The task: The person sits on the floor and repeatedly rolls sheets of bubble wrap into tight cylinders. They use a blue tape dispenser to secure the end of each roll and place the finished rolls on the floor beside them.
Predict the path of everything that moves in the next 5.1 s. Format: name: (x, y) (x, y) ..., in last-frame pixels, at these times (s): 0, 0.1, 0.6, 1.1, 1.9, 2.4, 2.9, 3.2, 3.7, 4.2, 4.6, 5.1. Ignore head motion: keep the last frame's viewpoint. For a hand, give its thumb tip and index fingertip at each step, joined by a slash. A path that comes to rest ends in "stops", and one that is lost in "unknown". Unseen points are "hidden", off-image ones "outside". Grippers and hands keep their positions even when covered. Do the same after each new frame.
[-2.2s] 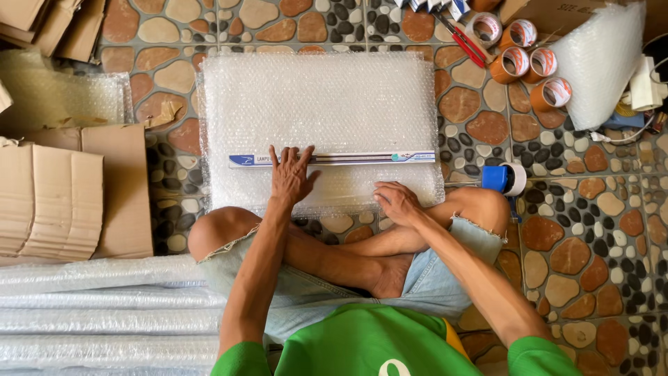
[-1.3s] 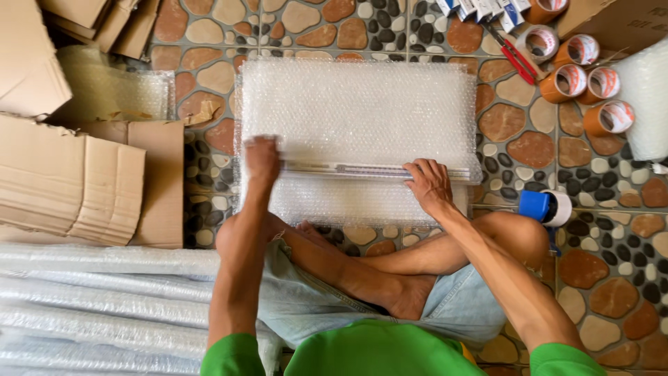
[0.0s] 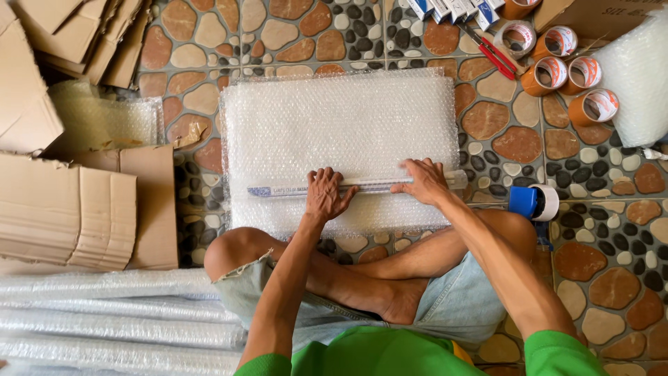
bubble wrap sheet: (342, 138) (339, 139) (344, 124) (342, 90) (348, 184) (372, 257) (379, 258) (383, 255) (359, 249) (367, 253) (384, 243) (423, 222)
long white and blue lamp box: (353, 188) (354, 185) (349, 139) (342, 88) hidden hidden hidden hidden hidden hidden hidden hidden
left hand: (358, 189)/(340, 184) (357, 186)/(339, 177) (360, 135)/(341, 122) (348, 111)/(344, 74) (326, 237)/(315, 214) (385, 281)/(369, 260) (390, 286)/(376, 259) (387, 285)/(377, 263) (382, 268)/(368, 246) (388, 267)/(372, 245) (395, 266)/(381, 245) (395, 284)/(375, 256)
right hand: (388, 190)/(400, 169) (391, 187)/(390, 163) (361, 119)/(370, 100) (365, 101)/(360, 66) (588, 215)/(598, 203) (538, 236)/(538, 236) (538, 241)/(547, 245) (418, 205)/(436, 212) (536, 235)/(540, 232) (538, 264)/(541, 265) (399, 241)/(406, 240) (438, 171)/(464, 188)

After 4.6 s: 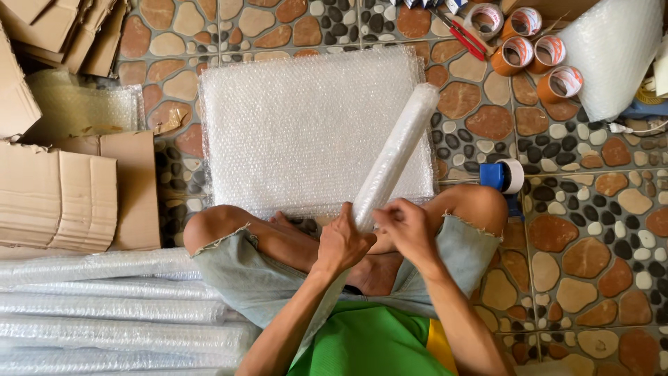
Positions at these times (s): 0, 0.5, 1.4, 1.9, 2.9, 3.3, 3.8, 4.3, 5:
bubble wrap sheet: (360, 219) (397, 197) (386, 186) (387, 185) (480, 55) (497, 95) (486, 98) stops
long white and blue lamp box: hidden hidden hidden hidden hidden hidden outside (300, 88) (310, 168)
left hand: (369, 237)/(356, 219) (369, 255)/(351, 232) (360, 246)/(341, 219) (360, 245)/(343, 218) (342, 212)/(337, 171) (338, 213)/(339, 172) (344, 212)/(340, 162) (332, 206)/(332, 178) (322, 195)/(324, 194)
right hand: (372, 214)/(379, 214) (406, 144)/(436, 164) (523, 225)/(522, 225) (399, 205)/(402, 203) (498, 93)/(511, 55) (462, 78)/(474, 44) (380, 17)/(390, 3) (390, 116)/(400, 103) (378, 173)/(383, 149)

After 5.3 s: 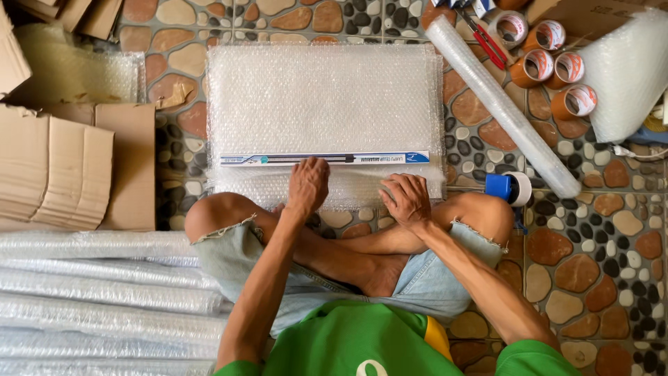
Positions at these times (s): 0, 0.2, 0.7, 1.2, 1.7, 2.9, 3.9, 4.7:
bubble wrap sheet: (326, 125) (326, 111) (332, 112) (329, 105) (322, 82) (345, 201) (368, 243) (356, 234)
long white and blue lamp box: (325, 159) (326, 156) (323, 158) (326, 150) (322, 96) hidden hidden hidden
left hand: (324, 173)/(324, 175) (328, 148)/(325, 148) (331, 148)/(319, 152) (341, 144)/(315, 142) (341, 86)/(323, 74) (300, 229)/(322, 194) (373, 264)/(361, 244) (361, 249)/(365, 230)
right hand: (380, 193)/(382, 182) (378, 184)/(378, 175) (392, 168)/(403, 147) (392, 153)/(391, 129) (353, 74)/(360, 62) (548, 212)/(555, 208) (519, 232)/(528, 235) (518, 226)/(522, 221)

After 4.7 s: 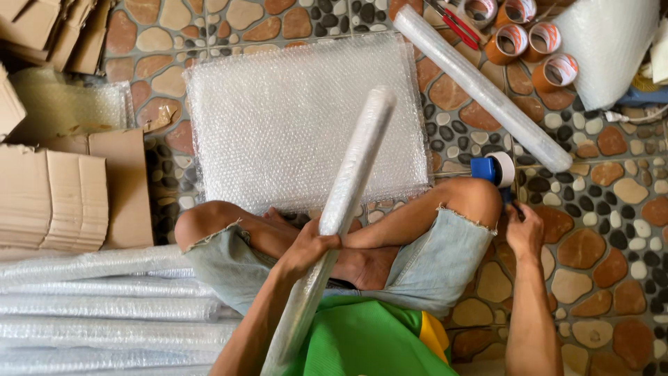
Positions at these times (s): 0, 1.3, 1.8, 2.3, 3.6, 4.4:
bubble wrap sheet: (332, 230) (340, 228) (355, 225) (363, 215) (323, 148) (318, 141)
left hand: (338, 244)/(344, 225) (354, 243)/(343, 227) (375, 238)/(360, 216) (374, 242)/(382, 220) (340, 144)/(308, 131) (335, 160)/(330, 145)
right hand: (509, 205)/(514, 200) (513, 223)/(518, 221) (434, 216)/(451, 188) (471, 187)/(480, 186) (510, 228)/(513, 229) (346, 240)/(359, 203)

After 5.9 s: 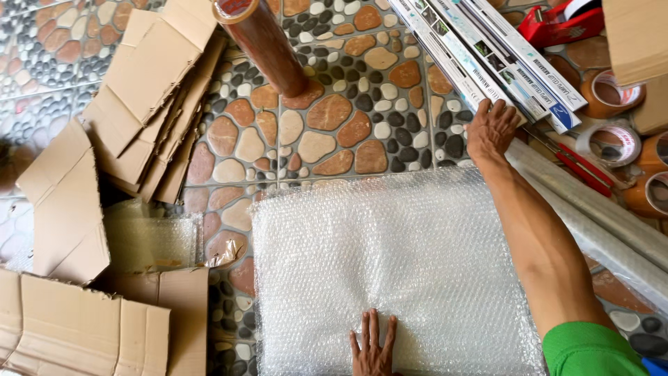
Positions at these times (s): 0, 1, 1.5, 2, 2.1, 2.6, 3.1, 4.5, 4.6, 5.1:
bubble wrap sheet: (391, 282) (391, 282) (391, 282) (369, 277) (368, 278) (372, 268) (381, 276) (359, 237) (352, 259) outside
long white and blue lamp box: (449, 57) (372, 323) (374, 320) (369, 326) (369, 322) (371, 325) (380, 328) hidden hidden hidden
left hand: outside/(391, 316) (383, 365)/(386, 339) (372, 370)/(376, 356) (364, 322)/(361, 321) (364, 315)/(362, 313) (365, 319)/(353, 319) (388, 344)/(361, 320) (353, 232)/(358, 218) (356, 255)/(367, 244) outside
right hand: (465, 130)/(486, 109) (435, 350)/(440, 319) (429, 335)/(429, 307) (475, 320)/(484, 314) (509, 306)/(512, 296) (469, 330)/(473, 306) (477, 344)/(500, 314) (373, 260)/(384, 231) (378, 284)/(389, 266) outside

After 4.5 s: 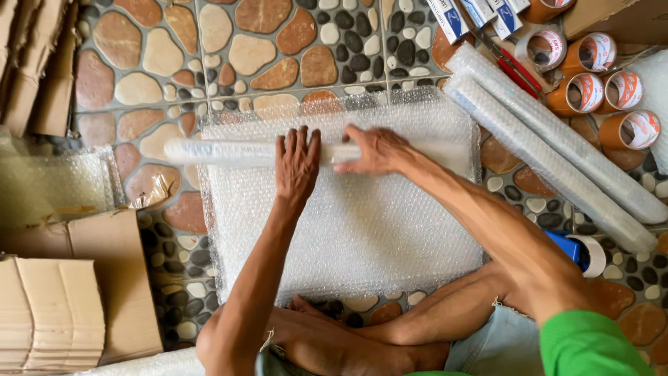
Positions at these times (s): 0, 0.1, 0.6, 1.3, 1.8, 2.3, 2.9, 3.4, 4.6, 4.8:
bubble wrap sheet: (318, 154) (315, 175) (324, 335) outside (423, 373) outside outside outside outside outside
blue tape dispenser: (576, 254) (576, 254) (576, 254) (576, 254) (576, 254) (568, 256) (569, 254) (569, 256) (592, 294) (592, 294)
left hand: (312, 150)/(317, 133) (318, 172)/(330, 158) (319, 375)/(306, 339) outside/(423, 367) outside/(424, 354) outside/(429, 374) outside outside/(432, 374) outside/(465, 369) outside/(467, 372)
right hand: (336, 175)/(344, 146) (347, 195)/(353, 180) (636, 282)/(641, 277) (587, 304)/(597, 290) (570, 286)/(573, 283) (575, 275)/(581, 270) (581, 269)/(569, 282) (592, 297)/(589, 280) (575, 336)/(564, 345) (511, 308)/(535, 342)

